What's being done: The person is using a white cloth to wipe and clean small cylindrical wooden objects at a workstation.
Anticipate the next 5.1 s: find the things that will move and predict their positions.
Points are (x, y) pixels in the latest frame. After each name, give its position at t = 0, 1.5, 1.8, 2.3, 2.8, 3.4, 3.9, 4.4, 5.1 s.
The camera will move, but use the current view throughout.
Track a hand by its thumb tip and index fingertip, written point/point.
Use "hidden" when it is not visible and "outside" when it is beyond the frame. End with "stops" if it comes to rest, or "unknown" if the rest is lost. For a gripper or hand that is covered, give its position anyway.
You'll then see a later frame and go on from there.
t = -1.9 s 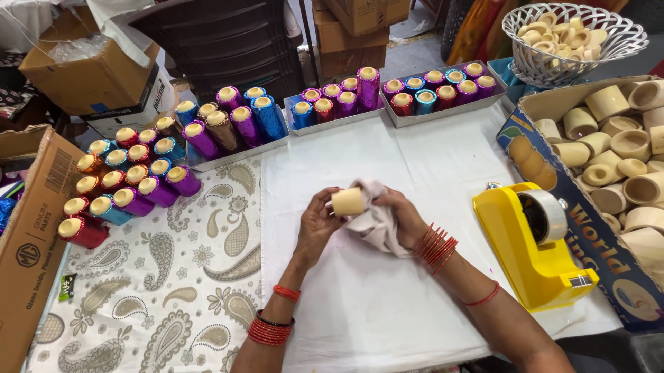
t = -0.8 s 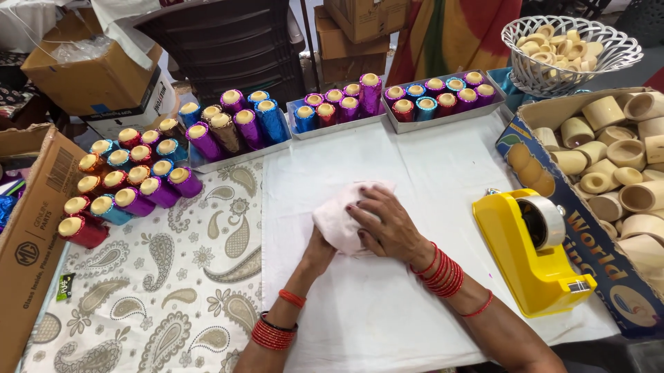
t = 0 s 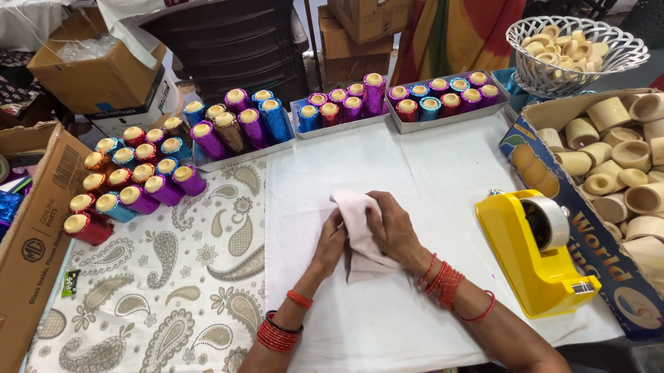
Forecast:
white wiping cloth: (361, 234) (364, 236) (361, 240) (366, 240) (384, 250) (365, 248) (365, 248) (380, 250) (364, 241)
left hand: (350, 222)/(353, 206) (354, 222)/(354, 207) (348, 233)/(355, 215) (354, 222)/(352, 205) (366, 234)/(362, 206) (359, 229)/(364, 210) (362, 224)/(354, 204) (368, 229)/(365, 212) (366, 225)/(366, 213)
right hand: (370, 205)/(369, 196) (374, 203)/(376, 194) (363, 218)/(368, 200) (374, 199)/(373, 202) (372, 199)/(357, 212) (376, 203)/(370, 201) (369, 207)/(371, 187) (381, 198)/(374, 191) (364, 212)/(371, 189)

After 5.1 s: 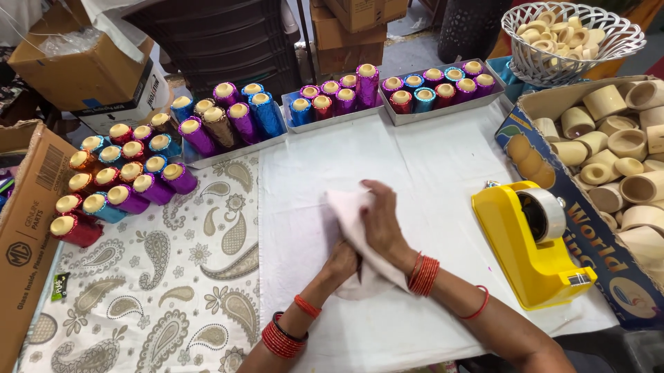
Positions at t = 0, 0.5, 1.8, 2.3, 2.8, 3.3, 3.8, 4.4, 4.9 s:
hollow wooden cylinder: (362, 218) (365, 219) hidden (368, 217) (365, 222) (361, 221) (358, 219) (350, 213) (339, 213)
white wiping cloth: (360, 238) (381, 245) (367, 247) (378, 246) (373, 244) (355, 238) (386, 241) (370, 242) (361, 245)
left hand: (361, 221)/(362, 209) (369, 224)/(376, 206) (368, 221)/(369, 204) (366, 220)/(370, 205) (359, 223)/(361, 205) (355, 229)/(359, 213) (339, 206)/(365, 201) (351, 213)/(353, 199) (348, 214)/(347, 202)
right hand: (359, 209)/(366, 185) (379, 186)/(372, 178) (380, 196)/(373, 180) (390, 182)/(376, 175) (383, 188)/(377, 173) (359, 218)/(360, 189) (392, 176)/(373, 179) (371, 187)/(361, 194) (364, 196)/(349, 176)

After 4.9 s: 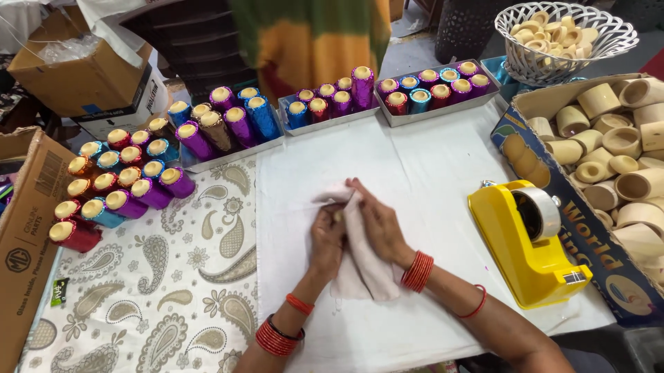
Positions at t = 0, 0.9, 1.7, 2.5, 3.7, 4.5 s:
hollow wooden cylinder: (338, 216) (325, 210) (331, 213) (317, 209) (340, 213) (344, 207)
white wiping cloth: (360, 247) (352, 247) (357, 246) (350, 242) (357, 262) (362, 257)
left hand: (347, 216)/(346, 204) (334, 210)/(324, 200) (341, 214)/(334, 207) (319, 206)/(313, 200) (345, 215)/(341, 208) (347, 212)/(338, 202)
right hand: (362, 198)/(348, 179) (349, 221)/(345, 188) (352, 210)/(345, 185) (352, 216)/(340, 195) (350, 214)/(351, 207) (362, 198)/(359, 200)

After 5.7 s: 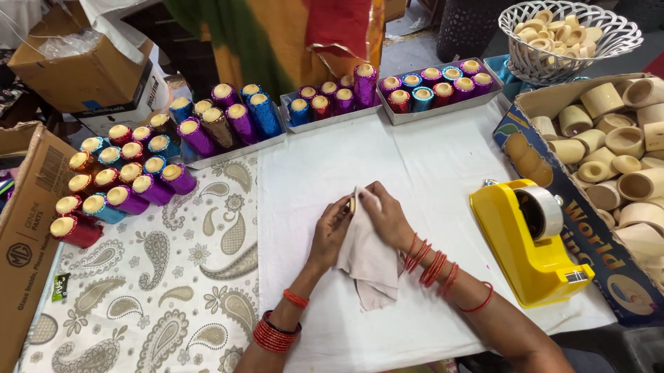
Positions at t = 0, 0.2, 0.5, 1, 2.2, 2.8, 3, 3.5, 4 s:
left hand: (350, 213)/(352, 197) (357, 224)/(361, 194) (347, 210)/(355, 207) (360, 222)/(350, 196) (350, 215)/(350, 195) (344, 211)/(340, 194) (349, 214)/(340, 197) (341, 206)/(339, 204) (350, 214)/(356, 199)
right hand: (362, 198)/(362, 194) (371, 189)/(359, 200) (360, 208)/(365, 193) (366, 193)/(361, 201) (361, 200)/(360, 195) (353, 212)/(352, 195) (357, 204)/(353, 193) (364, 197)/(356, 190) (371, 196)/(361, 187)

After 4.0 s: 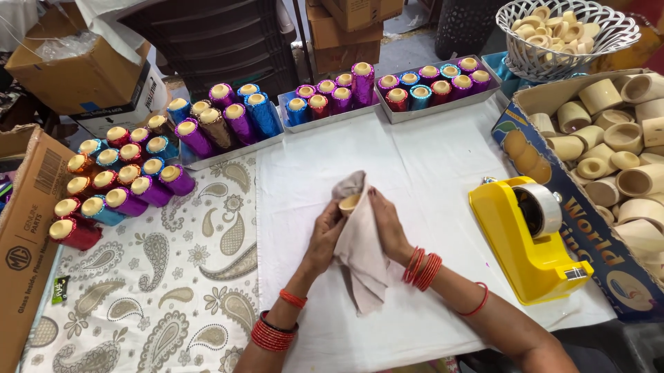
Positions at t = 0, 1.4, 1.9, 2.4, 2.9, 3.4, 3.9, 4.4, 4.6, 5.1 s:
hollow wooden cylinder: (351, 204) (360, 221) (357, 220) (353, 218) (350, 216) (351, 217) hidden hidden hidden hidden
white wiping cloth: (363, 242) (375, 249) (356, 252) (393, 243) (395, 242) (386, 214) (338, 212) (353, 214) (351, 213) (362, 221)
left hand: (349, 213)/(355, 199) (364, 225)/(355, 201) (357, 238)/(350, 212) (371, 231)/(366, 205) (341, 212)/(353, 201) (343, 213)/(346, 201) (324, 216)/(336, 200) (331, 216)/(341, 202) (333, 216)/(341, 203) (345, 220)/(343, 203)
right hand: (370, 195)/(359, 187) (374, 195)/(363, 180) (344, 218)/(352, 190) (389, 176)/(367, 176) (398, 169)/(384, 173) (382, 187)/(380, 187) (362, 227)/(347, 218) (344, 233)/(340, 201) (344, 229)/(341, 195) (349, 223)/(352, 190)

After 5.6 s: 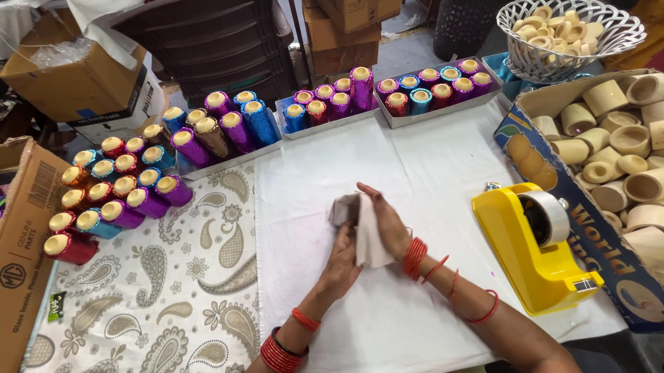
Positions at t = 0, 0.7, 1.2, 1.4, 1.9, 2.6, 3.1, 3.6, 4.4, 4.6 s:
hollow wooden cylinder: hidden hidden (371, 238) (365, 227) (350, 199) (330, 164) (324, 172) (314, 182) (327, 176) (330, 166)
white wiping cloth: (365, 228) (355, 222) (366, 213) (362, 228) (354, 227) (343, 199) (336, 206) (335, 214) (342, 209) (345, 208)
left hand: (361, 236)/(357, 215) (357, 240)/(357, 214) (365, 234)/(364, 210) (343, 244)/(342, 206) (357, 224)/(358, 207) (334, 154)/(337, 152) (331, 160)/(329, 157) (303, 163)/(315, 167) (319, 167)/(326, 169) (324, 170)/(327, 168)
right hand: (377, 193)/(356, 187) (374, 202)/(364, 178) (386, 186)/(372, 167) (344, 241)/(341, 200) (365, 206)/(357, 180) (350, 162)/(349, 157) (338, 189)/(333, 177) (330, 196)/(325, 177) (344, 189)/(339, 178) (343, 182)/(342, 174)

